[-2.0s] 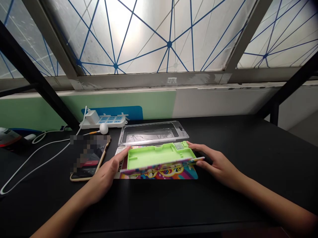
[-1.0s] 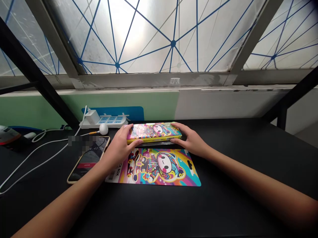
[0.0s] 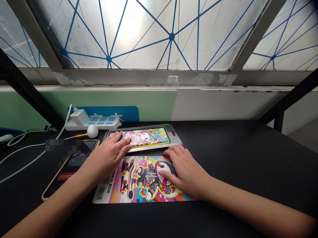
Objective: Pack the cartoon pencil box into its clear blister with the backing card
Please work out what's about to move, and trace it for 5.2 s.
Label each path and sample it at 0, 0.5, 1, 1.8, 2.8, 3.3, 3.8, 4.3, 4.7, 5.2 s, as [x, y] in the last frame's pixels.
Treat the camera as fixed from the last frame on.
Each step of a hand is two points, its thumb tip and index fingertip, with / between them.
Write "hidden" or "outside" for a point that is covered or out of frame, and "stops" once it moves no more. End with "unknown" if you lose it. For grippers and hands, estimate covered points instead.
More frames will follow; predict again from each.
cartoon pencil box with green interior: [143, 138] [140, 141] [140, 147] [142, 150] [148, 161] [153, 160] hidden hidden hidden hidden
clear plastic blister: [146, 138] [143, 142] [142, 149] [146, 152] [152, 163] [153, 163] [107, 168] hidden hidden hidden
colorful cartoon backing card: [148, 178] [161, 185] [193, 153] [205, 152] [196, 161] [201, 160] [164, 160] [161, 159] [161, 161] [157, 159]
left hand: [129, 145]/[131, 139] [129, 144]/[131, 143] [135, 151]/[136, 141] [135, 155]/[139, 144] [119, 138]/[132, 142] [107, 135]/[125, 130] [100, 134]/[119, 131] [123, 149]/[120, 134] [122, 143]/[117, 133] [114, 135]/[121, 135]
right hand: [160, 171]/[163, 158] [173, 155]/[181, 155] [189, 136]/[192, 139] [191, 138]/[193, 141] [181, 144]/[185, 147] [187, 154]/[183, 143] [140, 159]/[141, 135] [169, 145]/[170, 136] [178, 146]/[181, 146] [177, 144]/[185, 141]

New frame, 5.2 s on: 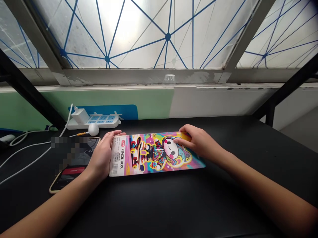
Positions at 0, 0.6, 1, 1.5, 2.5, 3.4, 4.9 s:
cartoon pencil box with green interior: hidden [149, 147] [152, 146] [156, 150] [154, 146] hidden hidden
clear plastic blister: hidden [150, 147] [153, 146] [157, 150] [155, 146] hidden hidden
colorful cartoon backing card: [156, 153] [149, 157] [153, 160] [158, 164] [155, 134] [149, 145] [163, 145]
left hand: [115, 132]/[121, 132] [99, 131]/[116, 141] [135, 157]/[143, 147] [141, 159]/[140, 140] [133, 147]/[128, 130] [139, 159]/[136, 137] [138, 163]/[134, 135]
right hand: [174, 139]/[182, 136] [180, 154]/[175, 139] [187, 160]/[166, 145] [182, 169]/[167, 148] [177, 150]/[183, 135] [166, 166]/[160, 142] [147, 177]/[135, 146]

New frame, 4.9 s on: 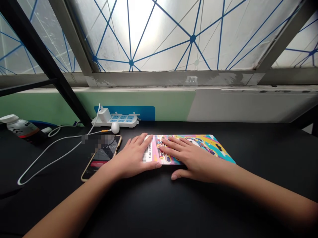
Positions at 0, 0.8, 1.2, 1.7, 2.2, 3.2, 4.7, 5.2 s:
cartoon pencil box with green interior: hidden hidden [147, 149] [160, 150] [159, 147] [165, 144] stops
clear plastic blister: hidden hidden [143, 150] [163, 151] [162, 148] [168, 145] stops
colorful cartoon backing card: [185, 149] [185, 150] [192, 150] [216, 153] [214, 151] [184, 202] [170, 182] [170, 182]
left hand: [160, 165]/[153, 137] [144, 142]/[145, 136] [144, 143]/[143, 133] [132, 141]/[136, 130] [170, 152]/[167, 138] [167, 149]/[164, 136] [158, 143]/[155, 134] [150, 152]/[150, 144]
right hand: [169, 180]/[156, 147] [167, 173]/[158, 147] [179, 170]/[167, 146] [218, 160]/[192, 148] [202, 158]/[180, 148] [156, 237]/[141, 200] [175, 150]/[178, 138] [189, 150]/[187, 142]

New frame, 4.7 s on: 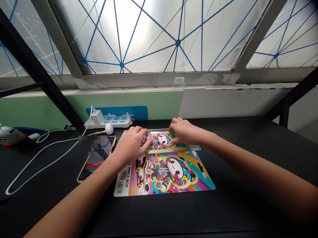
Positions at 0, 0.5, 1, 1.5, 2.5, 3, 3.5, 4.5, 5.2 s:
cartoon pencil box with green interior: [159, 141] [159, 140] [163, 174] [171, 179] [173, 175] [166, 173] [166, 174] [170, 171] [162, 134]
left hand: [151, 140]/[148, 132] [143, 148]/[143, 140] [140, 196]/[140, 168] [139, 193]/[132, 156] [142, 179]/[141, 165] [142, 189]/[136, 155] [143, 190]/[137, 153] [123, 180]/[134, 158] [146, 147]/[138, 126]
right hand: [168, 145]/[170, 134] [179, 143]/[176, 137] [192, 191]/[185, 172] [197, 165]/[190, 160] [196, 158]/[204, 169] [182, 164]/[184, 158] [162, 157]/[166, 159] [208, 180]/[197, 154] [186, 145]/[184, 128]

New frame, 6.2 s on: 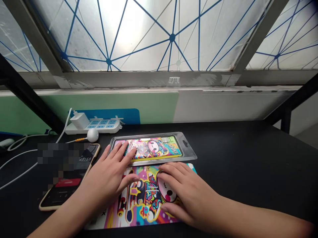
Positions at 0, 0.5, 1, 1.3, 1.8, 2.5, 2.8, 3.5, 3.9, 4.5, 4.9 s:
cartoon pencil box with green interior: [148, 148] [149, 146] [144, 157] [139, 165] [142, 165] [142, 163] [148, 168] [161, 175] hidden hidden hidden
clear plastic blister: [151, 149] [151, 147] [146, 159] [142, 167] [146, 167] [147, 165] [152, 170] [165, 178] hidden hidden hidden
colorful cartoon backing card: [147, 195] [160, 220] [206, 167] [204, 169] [216, 171] [219, 164] [207, 174] [218, 174] [169, 174] [173, 173] [172, 175]
left hand: [139, 173]/[136, 150] [147, 158]/[141, 136] [144, 154]/[142, 149] [145, 165]/[140, 155] [145, 165]/[140, 150] [145, 166]/[139, 150] [153, 175]/[150, 155] [115, 143]/[129, 141] [105, 141]/[124, 138] [129, 152]/[123, 136] [128, 147]/[128, 141]
right hand: [162, 207]/[158, 180] [162, 184]/[172, 181] [197, 148]/[213, 151] [190, 147]/[192, 149] [194, 155]/[206, 158] [196, 146]/[209, 150] [183, 152]/[190, 156] [196, 168]/[192, 154] [144, 169]/[152, 154] [187, 155]/[185, 149] [183, 158]/[188, 155]

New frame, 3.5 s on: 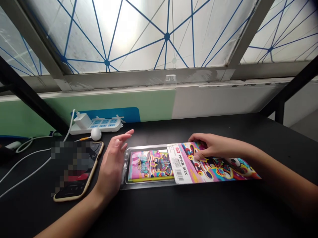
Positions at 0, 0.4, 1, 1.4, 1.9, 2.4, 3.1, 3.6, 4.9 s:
cartoon pencil box with green interior: [161, 165] hidden hidden hidden [157, 150] [159, 158] [159, 150] hidden hidden
clear plastic blister: [164, 166] hidden hidden hidden [158, 149] [160, 158] [160, 150] hidden hidden
colorful cartoon backing card: [213, 163] [169, 164] [173, 164] [172, 166] [158, 161] [163, 176] [159, 134] [160, 150] [159, 156]
left hand: [119, 139]/[131, 137] [109, 137]/[126, 134] [131, 147]/[124, 133] [130, 143]/[130, 137] [118, 135]/[130, 140] [145, 173]/[148, 149] [143, 161]/[152, 143] [146, 165]/[146, 152] [152, 177]/[146, 145]
right hand: [193, 158]/[190, 147] [146, 162]/[153, 149] [184, 148]/[184, 143] [181, 151]/[186, 148] [191, 149]/[196, 149] [180, 172]/[172, 165] [180, 159]/[182, 131] [180, 159]/[176, 153] [170, 186]/[160, 156]

